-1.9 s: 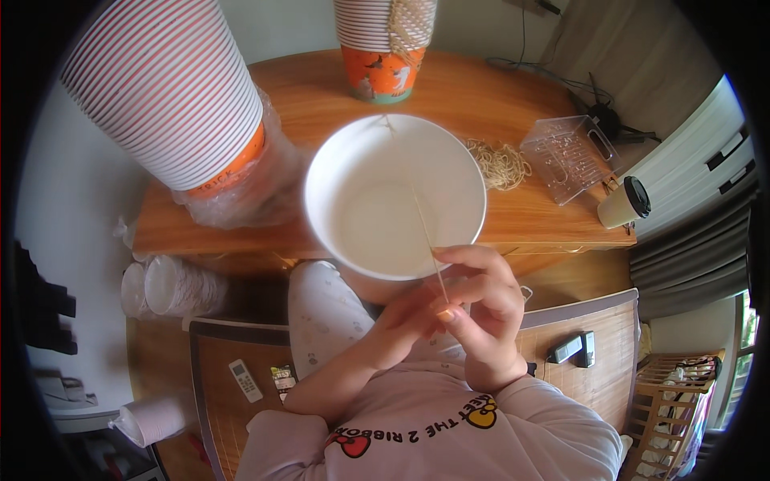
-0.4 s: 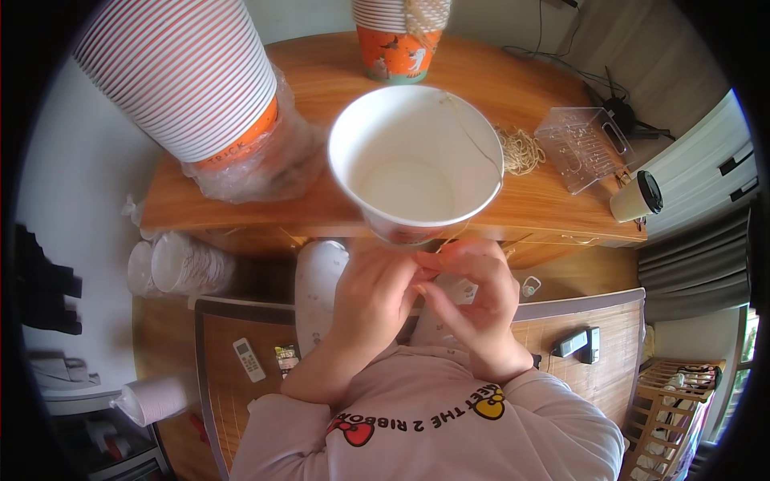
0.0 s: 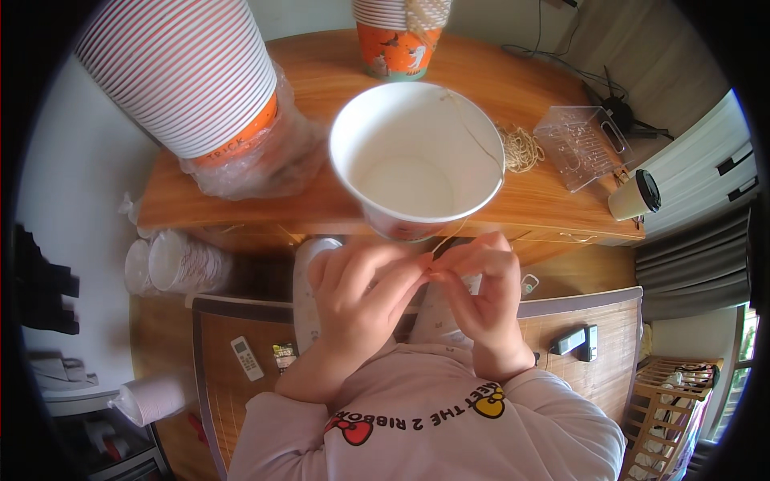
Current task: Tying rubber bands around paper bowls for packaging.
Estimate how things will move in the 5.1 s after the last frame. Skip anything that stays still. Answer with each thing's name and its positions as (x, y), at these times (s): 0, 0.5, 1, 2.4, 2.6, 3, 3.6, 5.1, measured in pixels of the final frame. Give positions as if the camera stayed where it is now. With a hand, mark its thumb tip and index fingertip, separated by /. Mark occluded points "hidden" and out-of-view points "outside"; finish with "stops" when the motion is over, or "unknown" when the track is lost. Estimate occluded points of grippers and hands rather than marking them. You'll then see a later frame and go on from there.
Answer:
piece of twine: (475, 214) (445, 241) (479, 209) (480, 141) (477, 141) (490, 150) (490, 204) (498, 200)
left hand: (423, 273)/(419, 262) (415, 287)/(412, 281) (375, 264)/(369, 265) (384, 224)/(378, 220) (383, 224)/(379, 215) (391, 220)/(415, 233) (409, 246)/(417, 230) (406, 251)/(410, 233)
right hand: (439, 271)/(463, 258) (430, 276)/(452, 263) (457, 276)/(480, 259) (415, 232)/(381, 203) (407, 240)/(390, 203) (425, 291)/(414, 289) (421, 289)/(430, 277) (414, 258)/(462, 245)

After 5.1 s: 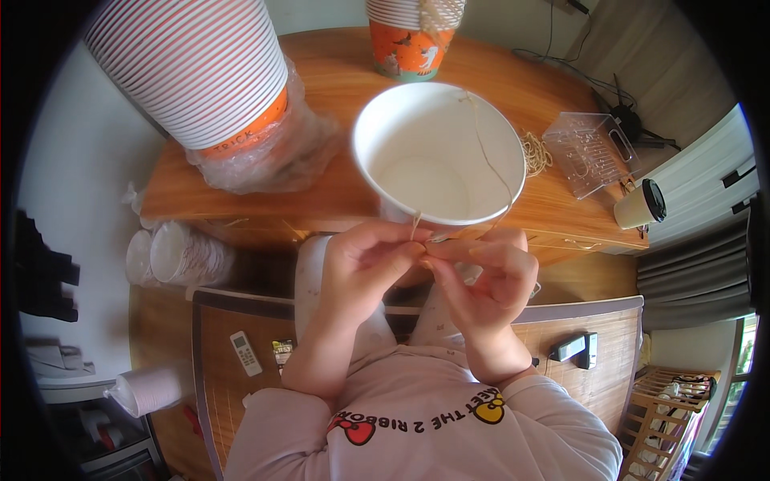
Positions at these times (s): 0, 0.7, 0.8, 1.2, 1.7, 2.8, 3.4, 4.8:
piece of twine: (508, 204) (491, 180) (490, 179) (495, 182) (495, 184) (497, 186) (504, 193) (512, 181)
left hand: (413, 252)/(418, 234) (398, 232)/(395, 223) (399, 233)/(395, 223) (403, 234)/(396, 221) (396, 254)/(399, 229) (402, 244)/(399, 229) (407, 246)/(408, 232) (422, 233)/(423, 226)
right hand: (422, 259)/(471, 248) (407, 231)/(441, 214) (413, 231)/(441, 212) (422, 234)/(445, 210) (420, 241)/(429, 217) (419, 245)/(421, 229) (437, 246)/(472, 260) (444, 246)/(476, 252)

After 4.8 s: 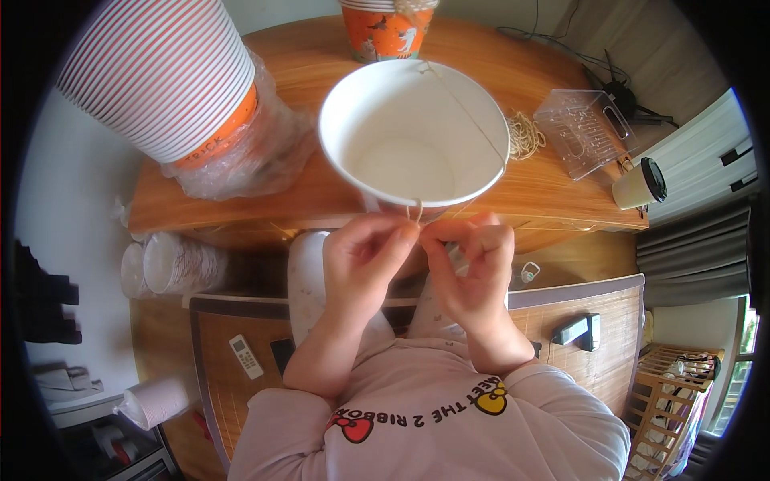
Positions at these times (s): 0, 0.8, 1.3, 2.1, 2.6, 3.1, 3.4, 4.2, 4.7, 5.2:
orange paper bucket with white inside: (413, 137) (418, 133) (418, 132) (418, 140) (400, 145) (397, 146) (397, 143) hidden hidden hidden
piece of twine: (503, 168) (499, 174) (493, 192) (508, 142) (497, 163) hidden hidden outside outside outside
left hand: (408, 229)/(410, 221) (423, 245)/(418, 236) (388, 234)/(382, 226) (405, 242)/(396, 232) (362, 249)/(329, 248) (386, 244)/(368, 227) (385, 254)/(357, 218) (346, 155)/(334, 148) (344, 157)/(335, 153) (344, 157)/(335, 155)
right hand: (434, 241)/(468, 246) (435, 251)/(466, 261) (484, 222)/(504, 210) (490, 97)/(487, 104) (454, 248)/(444, 224) (454, 242)/(447, 220) (447, 236)/(448, 213) unknown

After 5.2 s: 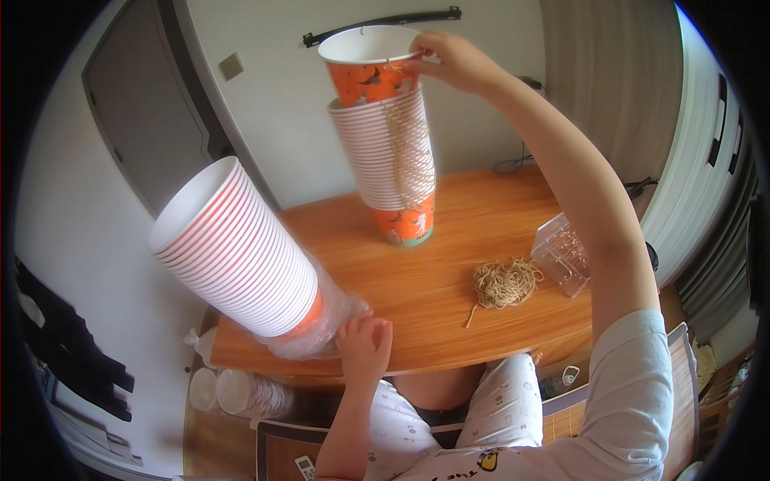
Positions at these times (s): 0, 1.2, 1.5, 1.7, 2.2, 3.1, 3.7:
orange paper bucket with white inside: (371, 65) (373, 89) stops
piece of twine: (401, 79) (390, 104) hidden hidden hidden hidden hidden
right hand: (410, 64)/(415, 56) (405, 83)/(390, 79) (406, 86)/(386, 83) (407, 86)/(384, 84) (412, 95)/(386, 89) (418, 144)/(383, 116) (424, 310)/(416, 306)

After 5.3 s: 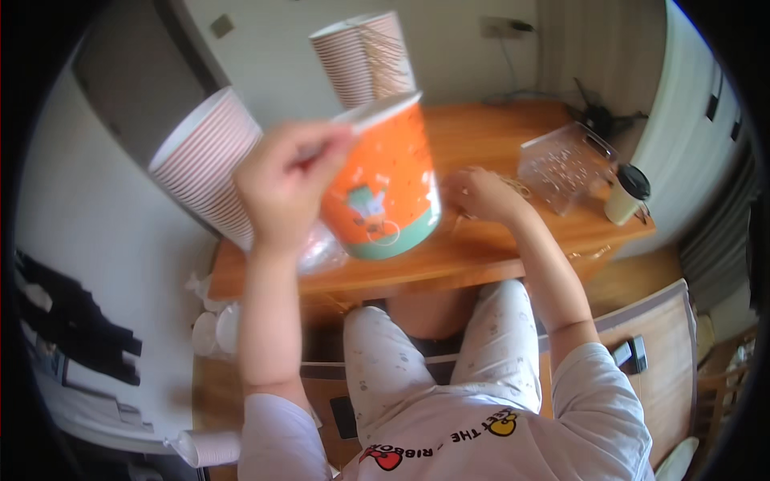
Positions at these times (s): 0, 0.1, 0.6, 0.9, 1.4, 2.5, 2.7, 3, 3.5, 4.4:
orange paper bucket with white inside: (378, 178) (389, 201) (404, 214) stops
piece of twine: hidden hidden (479, 237) (479, 237) (491, 246) (458, 258) (450, 268) (456, 269) (456, 299) (467, 270)
tangled pile of twine: (511, 190) (511, 190) (511, 190) (511, 190) (511, 190) (475, 213) (471, 212) (475, 210) (489, 208) (485, 205)
left hand: (341, 127)/(331, 115) (391, 196)/(384, 190) (433, 252)/(419, 236) (411, 291)/(390, 268) (425, 321)/(414, 307) (411, 322)/(445, 307) (419, 330)/(432, 330) (422, 340)/(427, 345) (410, 369)/(414, 375) (425, 368)/(428, 371)
right hand: (454, 198)/(448, 192) (473, 226)/(464, 210) (482, 274)/(479, 262) (500, 226)/(493, 217) (506, 260)/(502, 252) (437, 325)/(435, 316) (427, 330)/(429, 323) (428, 336)/(429, 330) (420, 369)/(417, 359) (429, 369)/(432, 361)

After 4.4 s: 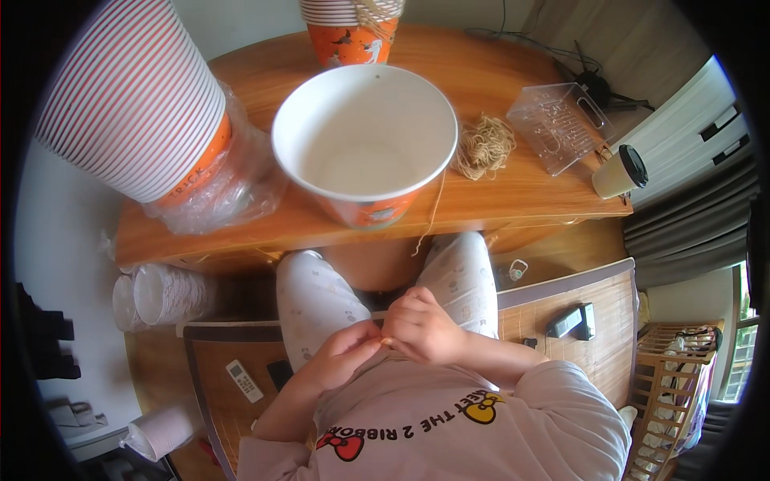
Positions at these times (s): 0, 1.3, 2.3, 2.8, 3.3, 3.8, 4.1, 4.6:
orange paper bucket with white inside: (365, 143) (362, 138) (357, 131) (342, 127) (350, 139) stops
piece of twine: (431, 219) (414, 219) (422, 187) (426, 168) (359, 231) (365, 245) (365, 236) (378, 238)
left hand: (379, 340)/(383, 343) (356, 224)/(352, 229) (359, 213)/(353, 221) (338, 224)/(342, 219) (351, 232)/(356, 227) stops
right hand: (386, 342)/(390, 334) (399, 268)/(409, 251) (365, 218)/(346, 190) (364, 256)/(353, 232) (391, 276)/(397, 253) (377, 277)/(374, 270) (381, 255)/(380, 245) (407, 262)/(411, 244)

